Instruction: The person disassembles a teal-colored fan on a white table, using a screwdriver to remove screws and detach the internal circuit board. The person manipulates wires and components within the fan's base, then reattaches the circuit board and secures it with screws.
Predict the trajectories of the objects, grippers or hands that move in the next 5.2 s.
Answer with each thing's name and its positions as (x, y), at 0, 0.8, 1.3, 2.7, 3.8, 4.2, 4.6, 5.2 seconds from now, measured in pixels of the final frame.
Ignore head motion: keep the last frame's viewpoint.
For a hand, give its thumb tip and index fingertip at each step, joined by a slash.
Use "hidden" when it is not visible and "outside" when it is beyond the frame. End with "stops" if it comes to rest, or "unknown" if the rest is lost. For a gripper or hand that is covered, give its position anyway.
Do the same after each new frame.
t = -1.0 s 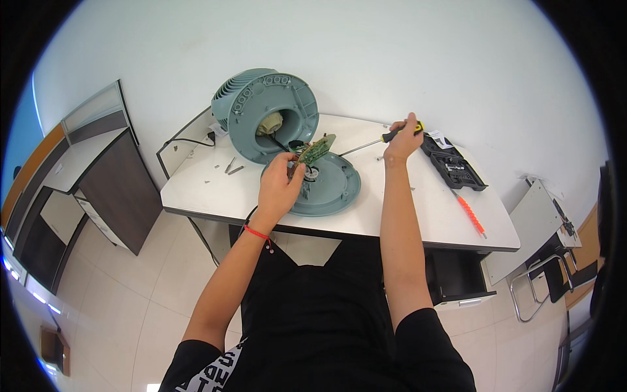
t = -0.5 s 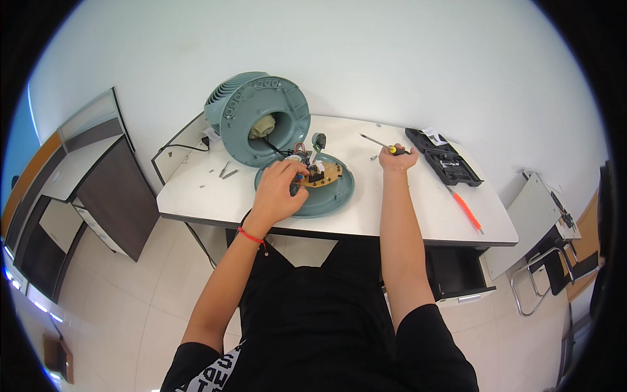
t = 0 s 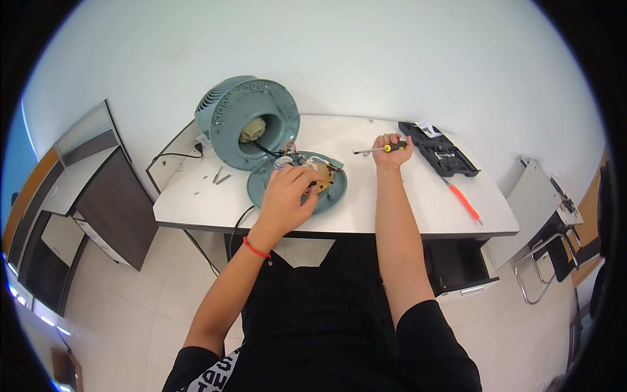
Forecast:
black and yellow screwdriver: (383, 149) (379, 143) (380, 136) (348, 149) stops
left hand: (312, 189)/(318, 180) (358, 187)/(361, 182) (366, 197)/(369, 185) (286, 194)/(285, 179) stops
right hand: (409, 136)/(398, 140) (411, 144)/(399, 143) (396, 133)/(391, 140) (352, 134)/(353, 143) stops

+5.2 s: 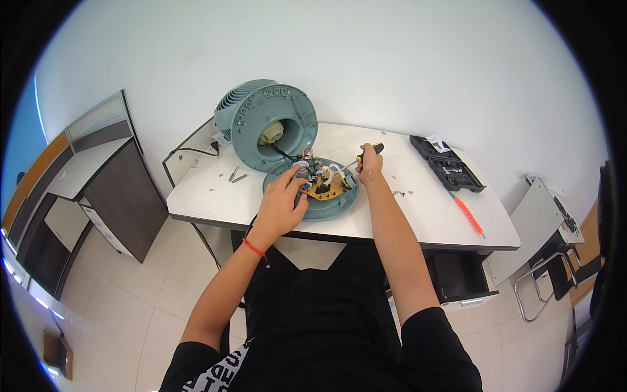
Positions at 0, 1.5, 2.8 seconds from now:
right hand: (362, 145)/(364, 153) (357, 145)/(360, 149) (370, 147)/(372, 142)

